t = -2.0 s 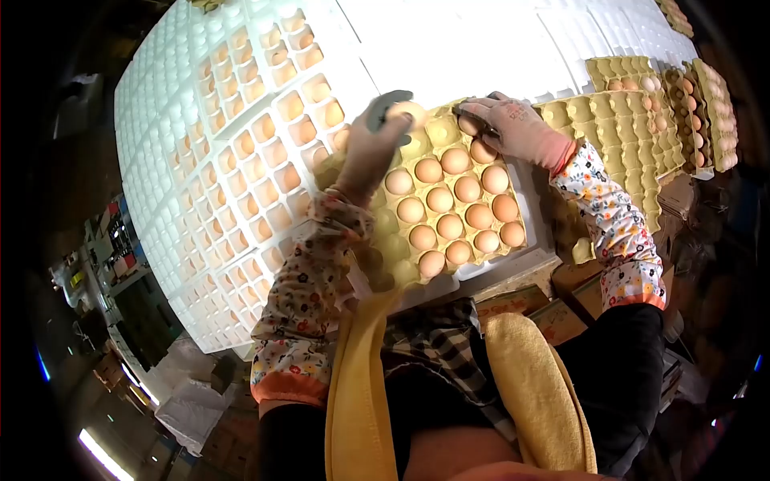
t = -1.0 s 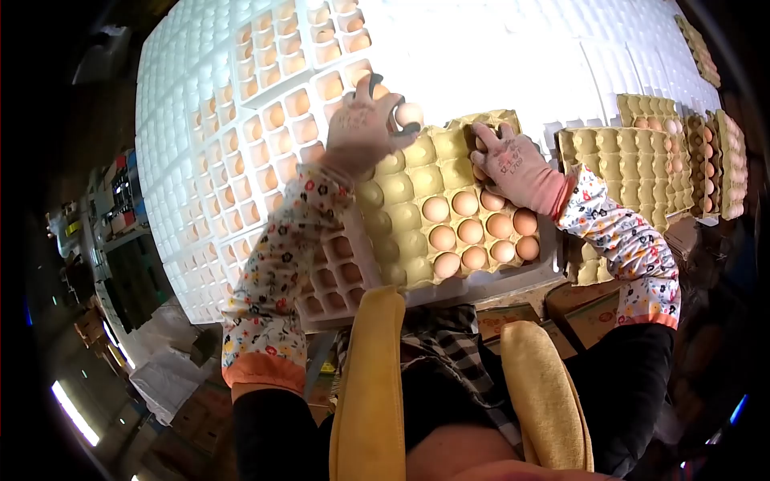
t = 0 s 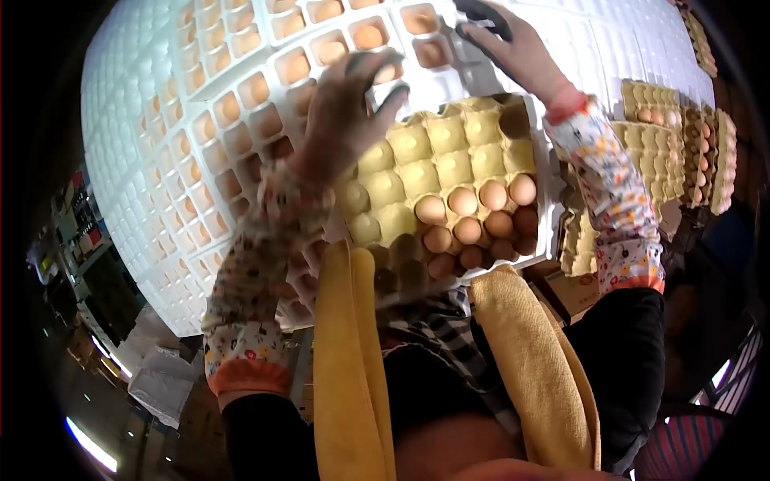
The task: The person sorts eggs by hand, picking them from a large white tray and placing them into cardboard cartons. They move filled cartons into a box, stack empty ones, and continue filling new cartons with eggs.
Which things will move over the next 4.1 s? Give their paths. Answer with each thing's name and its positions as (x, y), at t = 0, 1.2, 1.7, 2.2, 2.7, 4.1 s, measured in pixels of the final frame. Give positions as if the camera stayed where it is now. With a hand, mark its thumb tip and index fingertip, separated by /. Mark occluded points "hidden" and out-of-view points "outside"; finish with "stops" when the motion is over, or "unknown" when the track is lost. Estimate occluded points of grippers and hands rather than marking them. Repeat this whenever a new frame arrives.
handful of brown eggs: (443, 215) (436, 231) (384, 280) (179, 346) (168, 319) hidden
handful of brown eggs: (511, 198) (506, 234) (472, 279) (332, 319) (154, 316) hidden
left hand: (408, 99)/(398, 65) (443, 257)/(439, 222) (355, 281)/(381, 257) (178, 345)/(171, 346) (166, 319)/(157, 312) (503, 249)/(487, 221)
right hand: (465, 39)/(462, 20) (504, 216)/(491, 184) (485, 259)/(484, 234) (354, 294)/(360, 269) (158, 304)/(151, 296) (572, 240)/(565, 222)

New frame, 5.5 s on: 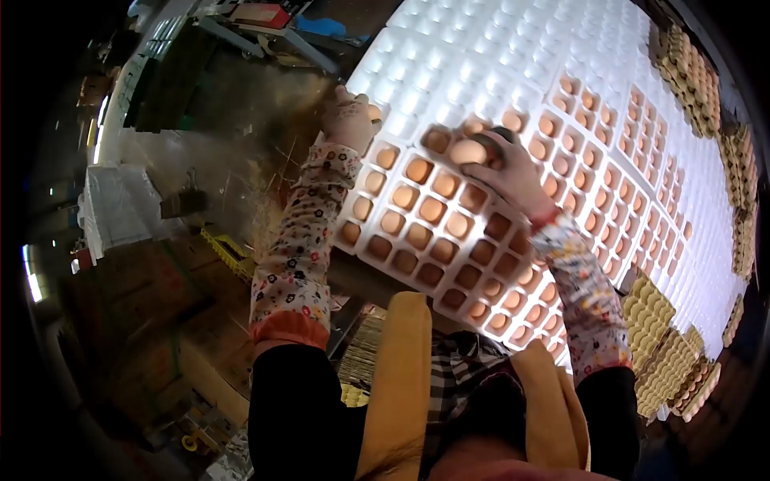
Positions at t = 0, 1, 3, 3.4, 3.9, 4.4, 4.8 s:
yellow cardboard egg tray: (645, 319) (640, 330) (469, 397) (362, 431) (363, 408) hidden hidden
empty yellow cardboard egg tray: (664, 373) (664, 373) (469, 415) (362, 433) (363, 408) hidden hidden
left hand: (380, 126)/(361, 104) (438, 81)/(404, 59) (456, 430)/(458, 424) (365, 458)/(362, 454) (357, 411)/(358, 405) (513, 350)/(511, 339) (557, 474)/(559, 471)
right hand: (469, 167)/(477, 136) (628, 343)/(641, 340) (568, 442)/(564, 425) (480, 434)/(472, 420) (488, 454)/(489, 443) (546, 459)/(548, 451) outside

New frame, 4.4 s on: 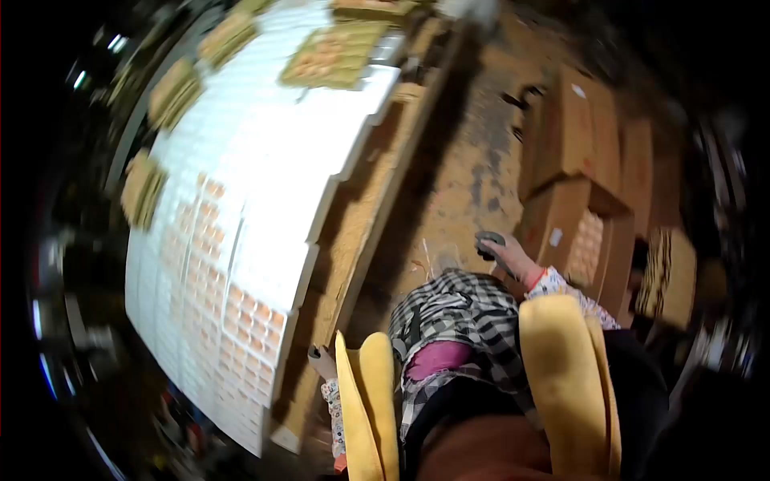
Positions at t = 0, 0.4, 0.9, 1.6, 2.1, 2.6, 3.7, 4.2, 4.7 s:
yellow cardboard egg tray: hidden (603, 248) (578, 232) (575, 238) (608, 265) (480, 278) (215, 320) stops
handful of brown eggs: hidden hidden hidden hidden hidden hidden (209, 368) (197, 368) (188, 374)
handful of brown eggs: hidden hidden hidden hidden hidden hidden (210, 362) (202, 351) (190, 343)
left hand: (320, 341)/(319, 338) (519, 208)/(519, 199) (544, 221)/(539, 228) (551, 217)/(558, 223) (555, 231)/(558, 241) (380, 269)/(396, 255) (229, 379)/(213, 368) (198, 373)/(193, 365) (190, 380)/(188, 374)
right hand: (482, 246)/(476, 241) (595, 313)/(593, 308) (598, 256)/(599, 256) (603, 263)/(601, 264) (582, 268)/(576, 267) (443, 251)/(440, 237) (223, 367)/(204, 361) (212, 358)/(202, 351) (199, 348)/(188, 343)

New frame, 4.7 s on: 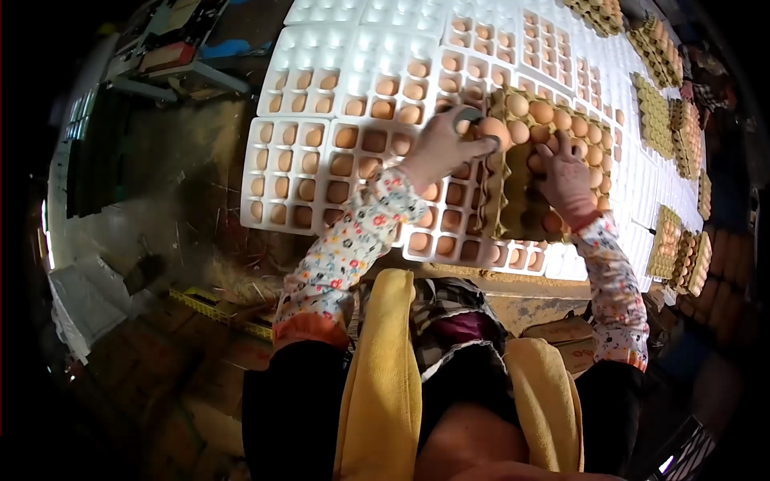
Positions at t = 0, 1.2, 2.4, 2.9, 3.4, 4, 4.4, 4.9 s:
handful of brown eggs: hidden (521, 113) (423, 67) (282, 52) hidden hidden hidden hidden
handful of brown eggs: hidden (566, 138) (583, 123) (332, 47) hidden hidden hidden hidden
handful of brown eggs: hidden hidden hidden hidden hidden (589, 149) (587, 152) (571, 131)
left hand: (487, 143)/(469, 113) (522, 147)/(535, 128) (419, 72)/(406, 61) (294, 35)/(285, 24) (308, 29)/(295, 20) (596, 141)/(601, 127) (592, 158)/(582, 138) (579, 152)/(573, 125)
right hand: (543, 177)/(543, 146) (552, 154)/(551, 127) (588, 125)/(589, 111) (337, 48)/(328, 37) (343, 50)/(341, 41) (606, 138)/(606, 119) (642, 158)/(630, 153) (639, 169)/(629, 158)

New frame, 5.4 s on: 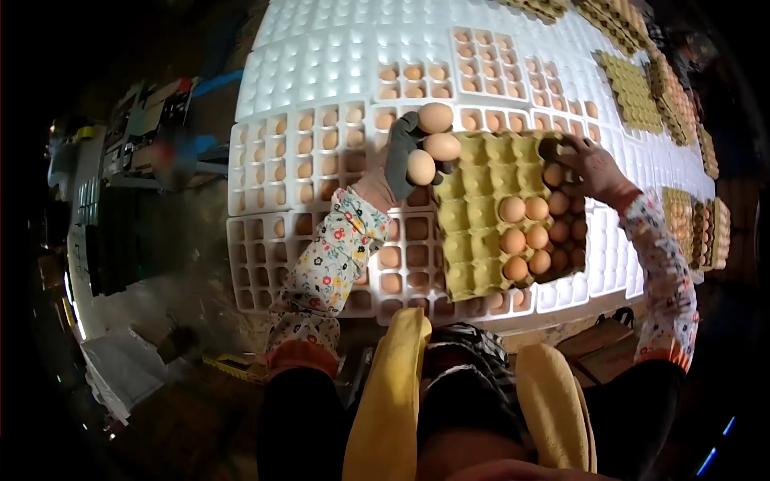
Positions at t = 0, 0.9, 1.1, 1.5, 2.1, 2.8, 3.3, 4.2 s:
handful of brown eggs: (433, 142) (308, 78) hidden hidden hidden hidden hidden hidden
handful of brown eggs: (561, 166) (329, 64) hidden hidden hidden hidden hidden hidden
handful of brown eggs: hidden hidden hidden (524, 219) (548, 207) (427, 219) (251, 108) hidden
handful of brown eggs: hidden hidden hidden (578, 226) (566, 219) (540, 230) (278, 91) hidden
left hand: (427, 122)/(443, 119) (302, 57)/(304, 54) (336, 74)/(336, 67) (519, 228)/(523, 198) (551, 213)/(540, 191) (432, 208)/(444, 200) (259, 101)/(251, 97) (450, 171)/(453, 139)
right hand: (567, 188)/(557, 156) (331, 53)/(329, 44) (401, 94)/(396, 82) (586, 222)/(586, 186) (570, 216)/(562, 192) (542, 251)/(540, 220) (285, 98)/(280, 83) (548, 264)/(553, 236)

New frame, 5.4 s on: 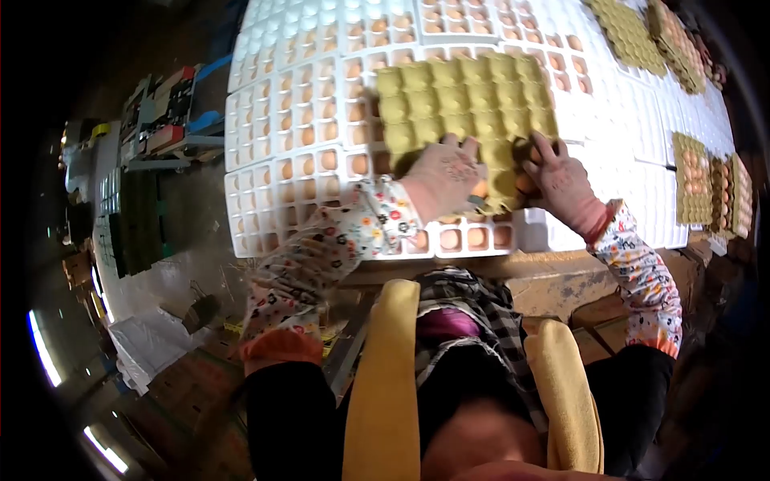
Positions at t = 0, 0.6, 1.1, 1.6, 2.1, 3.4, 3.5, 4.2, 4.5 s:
yellow cardboard egg tray: (467, 130) (467, 130) (467, 130) (469, 122) (298, 198) (302, 188) stops
handful of brown eggs: (474, 188) (298, 21) (279, 21) hidden hidden hidden hidden hidden hidden
handful of brown eggs: (532, 166) (325, 9) (314, 9) hidden hidden hidden hidden hidden hidden
handful of brown eggs: hidden hidden hidden hidden hidden (405, 118) (390, 112) (351, 4) outside
handful of brown eggs: hidden hidden hidden hidden hidden (449, 140) (449, 139) (392, 2) outside
left hand: (471, 210)/(471, 168) (303, 21)/(292, 19) (279, 7)/(282, 6) (377, 127)/(348, 98) (303, 250)/(273, 246) (409, 134)/(397, 107) (375, 113)/(382, 104) (358, 6)/(347, 6) outside
right hand: (534, 197)/(532, 168) (330, 19)/(321, 7) (304, 2)/outside (533, 127)/(548, 110) (531, 197)/(531, 169) (452, 152)/(445, 140) (452, 156)/(441, 135) (394, 8)/outside outside

